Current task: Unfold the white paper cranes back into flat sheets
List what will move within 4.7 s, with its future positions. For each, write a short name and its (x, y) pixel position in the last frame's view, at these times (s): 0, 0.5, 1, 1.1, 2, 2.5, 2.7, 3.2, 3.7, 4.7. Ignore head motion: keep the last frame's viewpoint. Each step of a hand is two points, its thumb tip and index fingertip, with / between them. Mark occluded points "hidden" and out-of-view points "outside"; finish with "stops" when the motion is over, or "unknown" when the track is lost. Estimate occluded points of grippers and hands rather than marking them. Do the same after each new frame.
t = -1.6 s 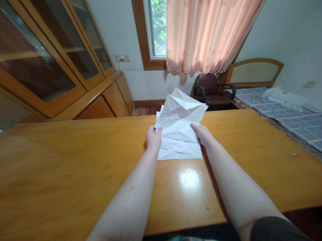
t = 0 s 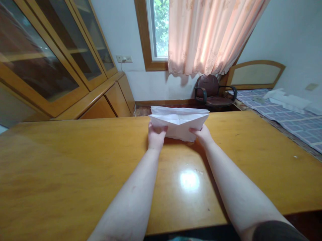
stack of creased white paper sheets: (179, 125) (180, 128) (181, 140) (181, 140) (180, 142) (183, 143) (182, 142) (182, 142) (183, 133) (184, 124)
left hand: (166, 127)/(157, 120) (163, 127)/(158, 120) (168, 138)/(167, 128) (168, 138)/(168, 129) (166, 139)/(168, 130) (166, 139)/(167, 130) (166, 139)/(168, 130) (166, 139)/(167, 130) (169, 132)/(162, 119) (173, 130)/(170, 126)
right hand: (189, 129)/(191, 123) (193, 124)/(194, 124) (174, 144)/(171, 135) (171, 145)/(169, 136) (179, 159)/(183, 138) (204, 131)/(212, 124) (172, 139)/(174, 128) (188, 133)/(192, 126) (195, 128)/(201, 120) (191, 130)/(192, 127)

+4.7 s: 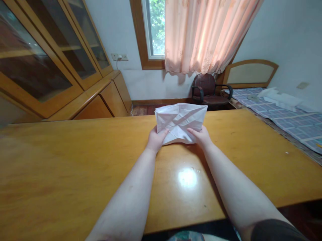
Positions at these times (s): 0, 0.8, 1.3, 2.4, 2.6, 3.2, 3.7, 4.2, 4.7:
stack of creased white paper sheets: (180, 124) (183, 117) (176, 128) (182, 124) (179, 123) (177, 125) (177, 125) (180, 126) (177, 132)
left hand: (170, 130)/(167, 126) (169, 127)/(168, 124) (165, 131)/(164, 127) (169, 131)/(166, 128) (169, 131)/(167, 127) (162, 126)/(163, 128) (161, 126)/(161, 130) (165, 128)/(164, 129) (167, 135)/(166, 132)
right hand: (188, 129)/(188, 126) (190, 125)/(189, 122) (198, 124)/(192, 121) (192, 125)/(193, 123) (186, 128)/(186, 123) (190, 124)/(189, 129) (183, 133)/(184, 129) (188, 134)/(187, 128) (189, 134)/(187, 131)

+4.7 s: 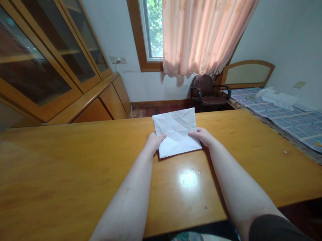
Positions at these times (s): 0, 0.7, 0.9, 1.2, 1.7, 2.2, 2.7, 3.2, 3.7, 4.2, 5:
stack of creased white paper sheets: (177, 133) (180, 135) (179, 137) (178, 145) (178, 146) (179, 148) (178, 144) (176, 145) stops
left hand: (167, 136)/(165, 133) (168, 137)/(167, 135) (169, 137)/(167, 134) (164, 131)/(164, 129) (159, 126)/(159, 123) (156, 124)/(158, 130) (165, 130)/(163, 130) (162, 131)/(161, 131) (179, 145)/(174, 134) (179, 146)/(171, 134) unknown
right hand: (188, 134)/(187, 132) (190, 135)/(188, 132) (191, 135)/(187, 128) (190, 142)/(186, 138) (187, 136)/(185, 133) (186, 139)/(183, 135) (186, 136)/(183, 131) (185, 130)/(189, 133) (185, 132)/(188, 132) (174, 138)/(171, 131) unknown

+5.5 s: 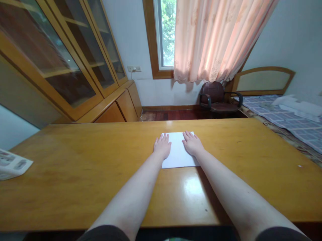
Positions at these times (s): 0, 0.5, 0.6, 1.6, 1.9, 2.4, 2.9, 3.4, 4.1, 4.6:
left hand: (171, 142)/(169, 135) (166, 145)/(162, 136) (167, 146)/(162, 135) (163, 144)/(163, 143) (159, 145)/(161, 143) (169, 145)/(162, 134) (170, 147)/(163, 135) (178, 146)/(179, 143) (164, 147)/(157, 139) (177, 147)/(169, 138)

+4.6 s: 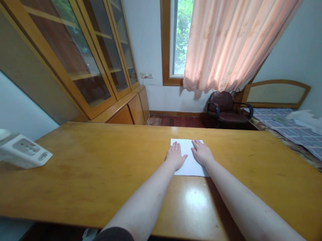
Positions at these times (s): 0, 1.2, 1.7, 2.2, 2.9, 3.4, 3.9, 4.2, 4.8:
stack of creased white paper sheets: (189, 157) (189, 157) (187, 157) (190, 157) (187, 156) (182, 154) (157, 146) (150, 143) (149, 142)
left hand: (187, 155)/(178, 144) (196, 153)/(191, 144) (180, 145)/(177, 138) (187, 146)/(185, 137) (173, 158)/(171, 148) (150, 149)/(150, 144) (124, 150)/(126, 147) (123, 149)/(125, 146) (130, 148)/(125, 144)

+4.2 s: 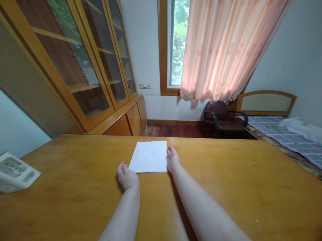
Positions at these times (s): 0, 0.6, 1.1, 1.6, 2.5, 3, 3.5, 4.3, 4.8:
stack of creased white paper sheets: (150, 157) (157, 157) stops
left hand: (122, 165)/(124, 161) (130, 164)/(124, 160) (186, 165)/(183, 152) (190, 163)/(182, 153) (191, 164)/(183, 154) (146, 152)/(141, 152) (139, 155)/(132, 155) (136, 154)/(133, 152) (137, 149)/(135, 149)
right hand: (172, 146)/(167, 144) (192, 156)/(189, 157) (195, 161)/(200, 151) (192, 161)/(198, 152) (192, 161)/(198, 153) (197, 157)/(197, 154) stops

